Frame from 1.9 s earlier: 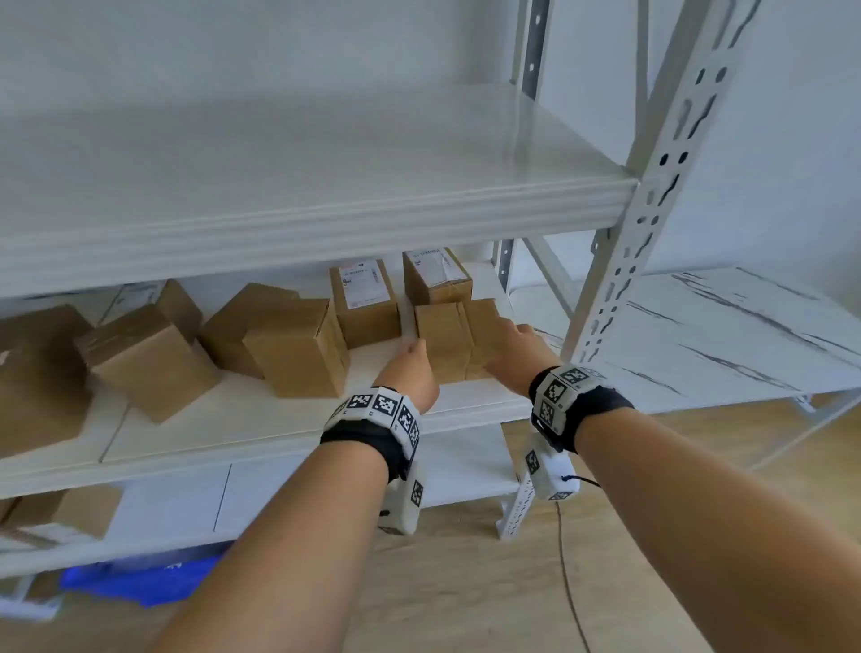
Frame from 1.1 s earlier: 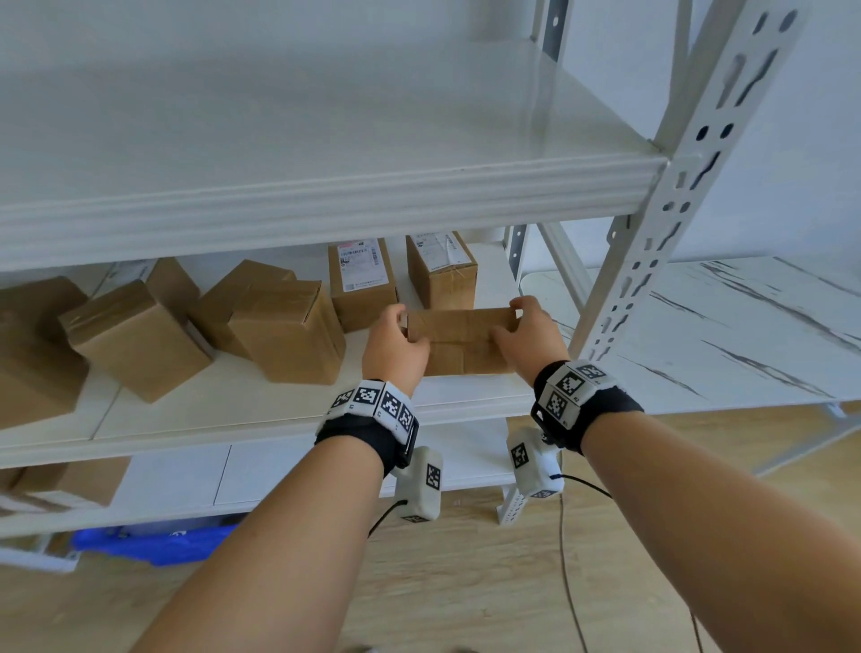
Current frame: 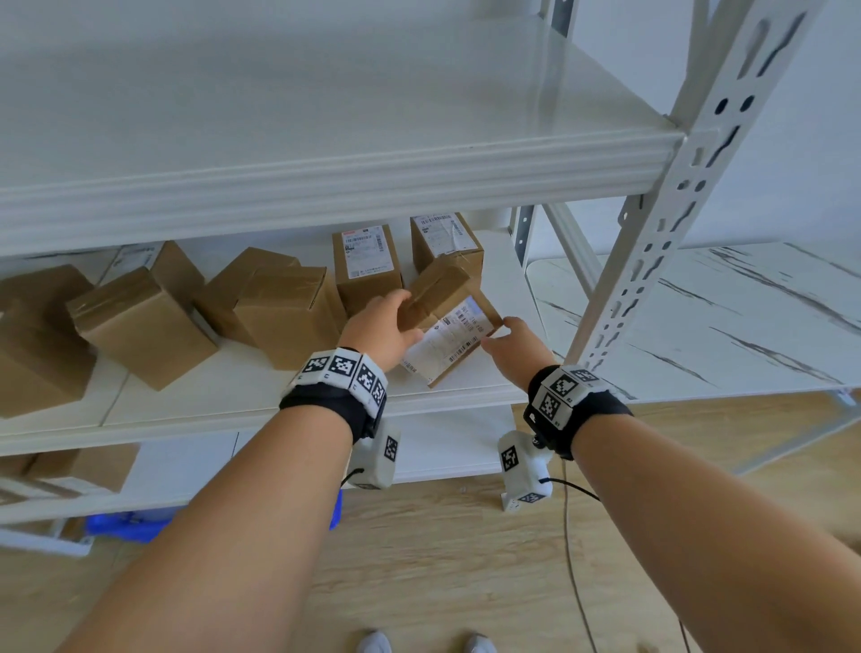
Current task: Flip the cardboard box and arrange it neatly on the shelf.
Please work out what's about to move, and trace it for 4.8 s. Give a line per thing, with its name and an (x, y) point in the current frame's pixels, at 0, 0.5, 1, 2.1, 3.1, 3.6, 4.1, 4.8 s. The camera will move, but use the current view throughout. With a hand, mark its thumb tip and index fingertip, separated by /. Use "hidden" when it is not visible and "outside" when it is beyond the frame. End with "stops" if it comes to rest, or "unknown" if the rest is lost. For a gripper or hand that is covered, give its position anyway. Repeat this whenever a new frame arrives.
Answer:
cardboard box with crumpled taped end: (447, 320) (470, 321) (498, 330) (551, 316) stops
narrow cardboard box with blue-marked label: (445, 242) (445, 242) (445, 242) (445, 242) (436, 261) (426, 298) (415, 314) (412, 329)
left hand: (421, 328)/(408, 291) (449, 343)/(438, 304) (475, 305)/(469, 287) (384, 273)/(385, 266) (412, 263)/(422, 268) (398, 293)/(406, 297) (384, 343)/(387, 341) (392, 306)/(389, 279)
right hand: (488, 339)/(501, 320) (502, 318)/(514, 277) (541, 330)/(546, 321) (474, 263)/(467, 252) (466, 257)/(468, 259) (451, 297)/(452, 306) (442, 350)/(443, 332) (494, 316)/(490, 275)

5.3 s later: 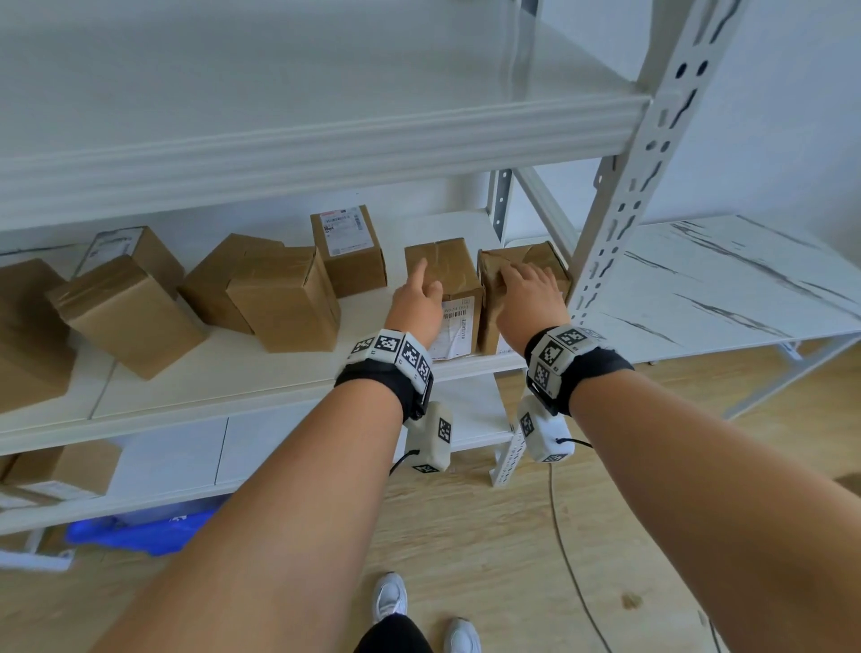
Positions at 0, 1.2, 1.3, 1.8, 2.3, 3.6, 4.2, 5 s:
narrow cardboard box with blue-marked label: (445, 296) (462, 287) (462, 287) (462, 287) (462, 287) (462, 287) (462, 287) (443, 292)
cardboard box with red-marked label: (348, 249) (348, 249) (348, 249) (345, 249) (351, 253) (333, 290) (329, 312) (375, 306)
cardboard box with barcode label: (285, 298) (274, 293) (266, 291) (244, 270) stops
left hand: (434, 278)/(422, 255) (282, 304)/(300, 258) (267, 296)/(289, 253) (249, 284)/(263, 237) (248, 276)/(263, 233) (283, 312)/(283, 296) (261, 286)/(271, 277) (327, 289)/(339, 265)
right hand: (514, 300)/(502, 265) (362, 288)/(351, 253) (353, 291)/(347, 262) (327, 284)/(330, 248) (329, 275)/(334, 253) (338, 300)/(352, 277) (336, 314)/(346, 298) (444, 290)/(434, 274)

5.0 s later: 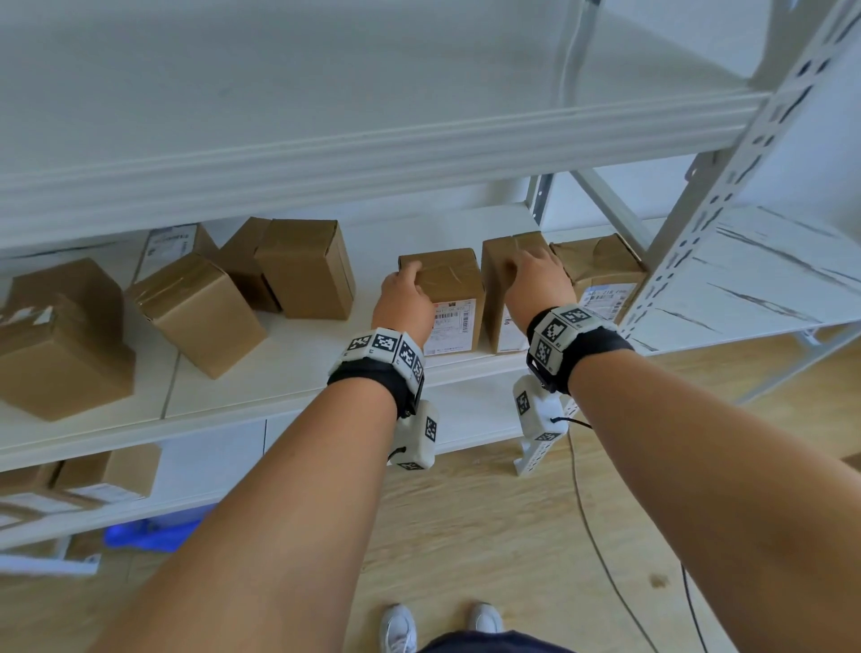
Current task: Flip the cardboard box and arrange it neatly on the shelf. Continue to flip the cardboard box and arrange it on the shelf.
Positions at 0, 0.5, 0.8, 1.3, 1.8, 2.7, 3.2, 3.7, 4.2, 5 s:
cardboard box with red-marked label: (445, 300) (459, 303) (460, 303) (472, 299) (439, 287) (466, 291) stops
cardboard box with barcode label: (305, 268) (305, 268) (305, 268) (305, 268) (305, 268) (311, 267) (319, 274) (331, 314) (334, 328) (338, 351)
left hand: (412, 284)/(418, 260) (426, 291)/(431, 263) (424, 287)/(430, 264) (453, 271)/(448, 244) (496, 292)/(518, 258) (287, 261)/(277, 237) (258, 247)/(257, 239) (270, 312)/(276, 311) (286, 333)/(289, 335) (302, 324)/(292, 319)
right hand: (529, 283)/(513, 267) (528, 282)/(512, 269) (526, 281)/(511, 265) (561, 270)/(550, 233) (582, 276)/(562, 269) (390, 254)/(371, 223) (340, 267)/(338, 239) (362, 291)/(366, 281) (341, 327)/(353, 340) (348, 322)/(376, 313)

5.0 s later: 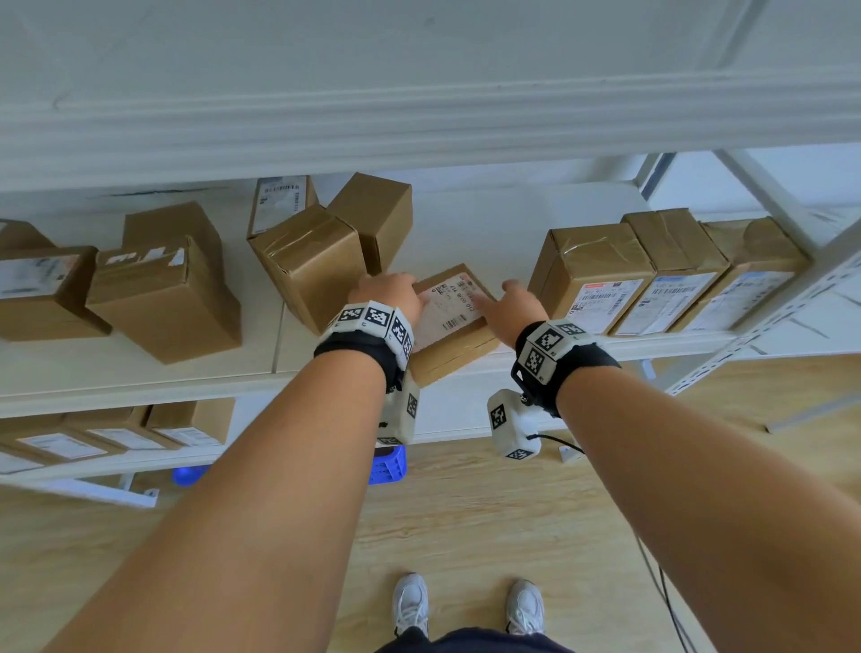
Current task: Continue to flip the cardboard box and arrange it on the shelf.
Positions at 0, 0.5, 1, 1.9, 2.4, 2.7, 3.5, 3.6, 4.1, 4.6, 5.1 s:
cardboard box with barcode label: (447, 322) (458, 298) (466, 287) (511, 283) (505, 278) stops
taped cardboard box with white label: (309, 267) (309, 267) (309, 267) (309, 267) (309, 267) (326, 262) (349, 277) (353, 273) (354, 307) (345, 318) (347, 331)
left hand: (426, 291)/(409, 285) (432, 295)/(429, 297) (413, 274)/(409, 254) (498, 258)/(482, 231) (420, 248)/(411, 222) (289, 244)/(286, 220) (309, 279)/(302, 254) (309, 291)/(299, 252) (294, 302)/(300, 298) (290, 292)/(285, 261) (295, 304)/(296, 287)
right hand: (478, 293)/(500, 287) (483, 297)/(489, 286) (510, 292)/(510, 263) (589, 259)/(574, 249) (544, 248)/(518, 208) (419, 231)/(408, 208) (359, 228)/(378, 244) (366, 230)/(382, 255) (368, 291)/(384, 307) (362, 307)/(369, 292) (367, 297)/(401, 304)

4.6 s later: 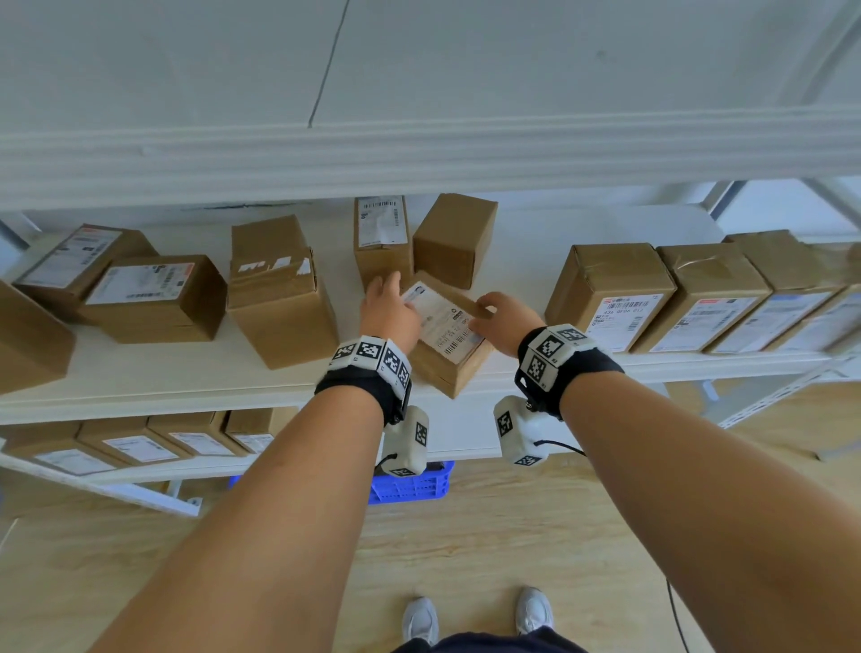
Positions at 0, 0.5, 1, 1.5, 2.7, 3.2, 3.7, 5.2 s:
taped cardboard box with white label: (444, 330) (447, 342) (462, 342) (494, 299) (543, 303) (533, 298) stops
plain brown cardboard box with label: (455, 238) (455, 238) (455, 238) (455, 238) (455, 238) (455, 238) (455, 234) (448, 267)
cardboard box with torn label scraps: (282, 310) (282, 310) (282, 310) (282, 310) (282, 310) (282, 310) (282, 310) (269, 281)
left hand: (404, 302)/(395, 273) (407, 314)/(402, 298) (432, 332)/(431, 341) (458, 306)/(460, 296) (509, 274)/(499, 295) (457, 261)/(446, 283) (363, 292)/(371, 267) (366, 260)/(381, 241)
right hand: (475, 319)/(476, 304) (480, 309)/(505, 317) (489, 329)/(493, 337) (533, 304)/(534, 283) (623, 291)/(605, 271) (561, 254)/(544, 221) (446, 272)/(440, 247) (441, 291)/(432, 270)

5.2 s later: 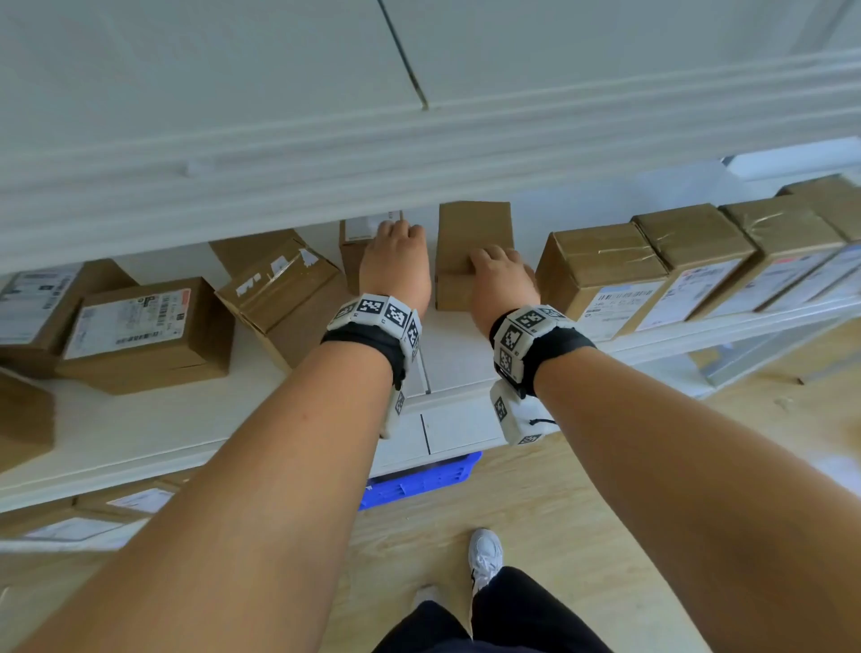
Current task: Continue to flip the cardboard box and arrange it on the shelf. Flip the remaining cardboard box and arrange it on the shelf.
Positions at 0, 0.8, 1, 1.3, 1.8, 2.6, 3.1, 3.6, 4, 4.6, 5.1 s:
plain brown cardboard box with label: (474, 252) (463, 296) (458, 288) (459, 297) (466, 301) (487, 301) (524, 304) (524, 291) stops
cardboard box with torn label scraps: (289, 299) (294, 313) (294, 313) (294, 313) (294, 313) (294, 313) (294, 313) (294, 313) (293, 310) (273, 284) (263, 279)
left hand: (402, 260)/(413, 235) (423, 337)/(420, 321) (424, 318)/(405, 278) (423, 330)/(426, 291) (431, 313)/(435, 301) (488, 314)/(493, 251) (523, 312)/(526, 251) (450, 323)/(439, 237) (326, 322)/(309, 254) (259, 310)/(257, 242) (258, 306)/(246, 232)
right hand: (491, 285)/(472, 261) (512, 328)/(515, 274) (514, 294)/(519, 242) (522, 294)/(510, 245) (519, 301)/(512, 259) (602, 274)/(579, 249) (613, 283)/(581, 257) (584, 259)/(566, 226) (433, 274)/(413, 249) (369, 283)/(356, 237) (381, 267)/(340, 226)

